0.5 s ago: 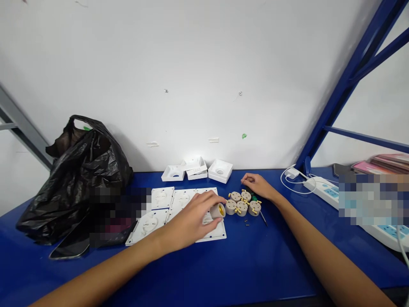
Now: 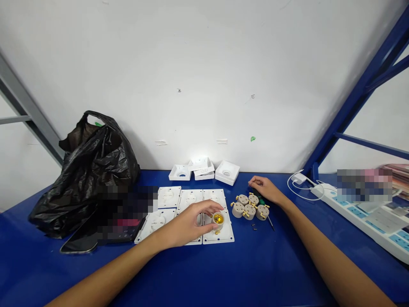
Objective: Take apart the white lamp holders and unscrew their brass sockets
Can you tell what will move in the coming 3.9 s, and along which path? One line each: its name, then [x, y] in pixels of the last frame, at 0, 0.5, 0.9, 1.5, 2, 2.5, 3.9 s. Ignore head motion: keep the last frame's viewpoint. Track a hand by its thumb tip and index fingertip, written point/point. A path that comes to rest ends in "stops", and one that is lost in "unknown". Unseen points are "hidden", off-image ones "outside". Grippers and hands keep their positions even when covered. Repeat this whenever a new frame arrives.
round beige brass socket: [218, 221] [218, 221] [217, 222] [221, 227] [225, 239] [223, 234] [223, 238]
white square base plate: [218, 229] [218, 229] [218, 229] [222, 233] [225, 249] [222, 241] [226, 244]
green-handled screwdriver: [266, 212] [266, 212] [266, 212] [265, 192] [279, 185] [252, 208] [256, 206]
white square base plate: [187, 229] [187, 229] [187, 229] [187, 229] [188, 240] [190, 235] [188, 227]
left hand: [219, 227]/[224, 214] [218, 225]/[224, 216] [216, 227]/[221, 216] [222, 236]/[230, 222] [227, 252]/[233, 233] [217, 254]/[225, 225] [227, 247]/[223, 232]

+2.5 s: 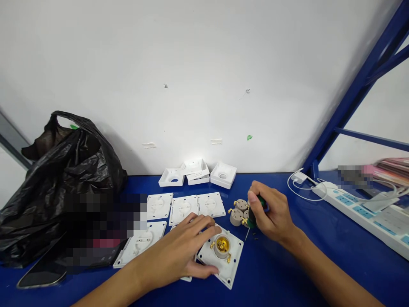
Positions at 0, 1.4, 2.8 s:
green-handled screwdriver: [252, 218] [257, 216] [245, 228]
white square base plate: [182, 253] [180, 243] [180, 243]
left hand: [215, 274]/[222, 239] [226, 266]/[221, 246] [228, 266]/[220, 253]
right hand: [250, 194]/[253, 208] [263, 187]/[266, 198] [239, 212]/[245, 221]

